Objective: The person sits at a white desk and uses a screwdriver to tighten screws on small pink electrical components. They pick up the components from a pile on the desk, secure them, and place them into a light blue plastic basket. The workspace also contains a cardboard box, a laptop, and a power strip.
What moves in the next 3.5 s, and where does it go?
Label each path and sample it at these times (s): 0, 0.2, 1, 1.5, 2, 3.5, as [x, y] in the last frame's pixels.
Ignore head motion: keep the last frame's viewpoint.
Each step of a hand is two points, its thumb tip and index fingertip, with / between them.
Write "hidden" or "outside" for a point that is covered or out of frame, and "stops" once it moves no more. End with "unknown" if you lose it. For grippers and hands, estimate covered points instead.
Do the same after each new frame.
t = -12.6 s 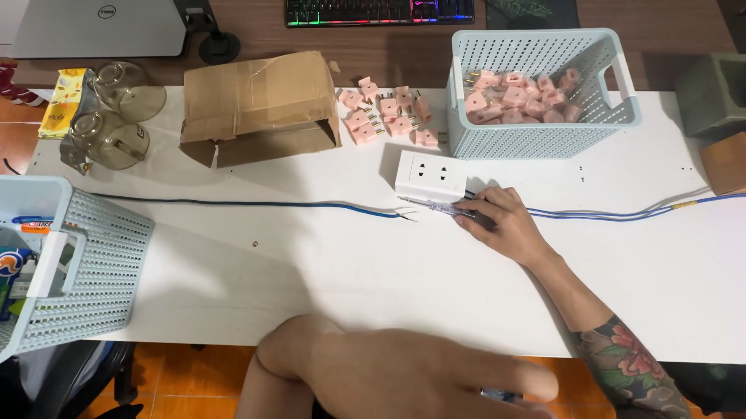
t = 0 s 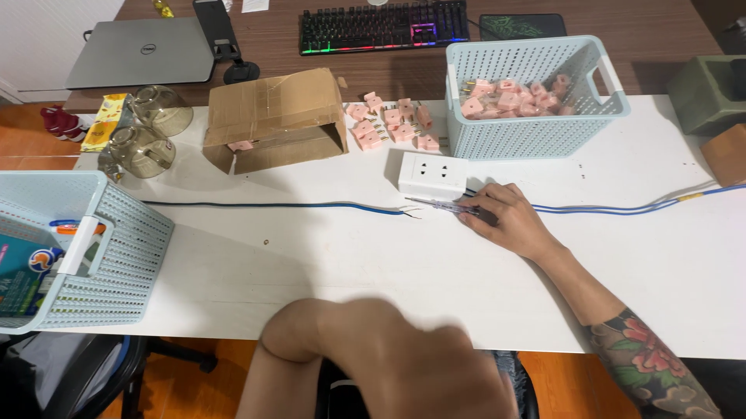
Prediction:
clear-handled tester screwdriver: [450, 207] [460, 203] [468, 192] [502, 154] [488, 176] [478, 185]
small pink electrical plug: [369, 141] [369, 141] [373, 150] [401, 169] [430, 208] [435, 230]
left hand: [454, 413]/outside [463, 222]/[425, 208] [370, 160]/[370, 149] [398, 181]/[402, 158] [428, 219]/[433, 196] [433, 240]/[434, 221]
right hand: [464, 219]/[459, 204] [463, 208]/[465, 199] [480, 184]/[479, 179] [523, 145]/[510, 136] [514, 161]/[508, 138] [489, 174]/[490, 157]

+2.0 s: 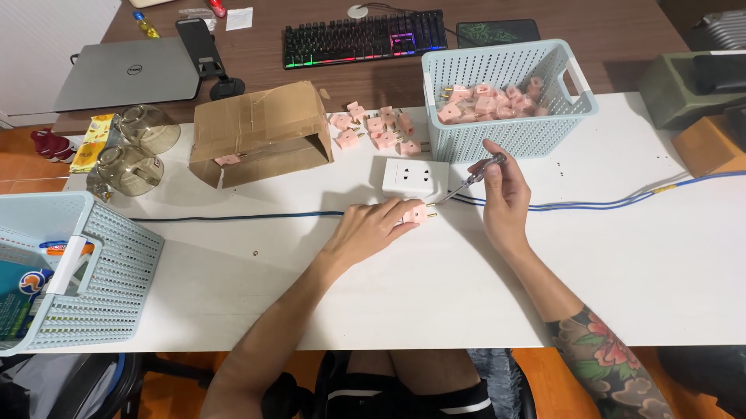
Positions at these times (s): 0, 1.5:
small pink electrical plug: [416, 214] [422, 236]
left hand: [415, 224]/[418, 202] [421, 245]/[422, 226]
right hand: [493, 165]/[487, 142] [470, 179]/[471, 162]

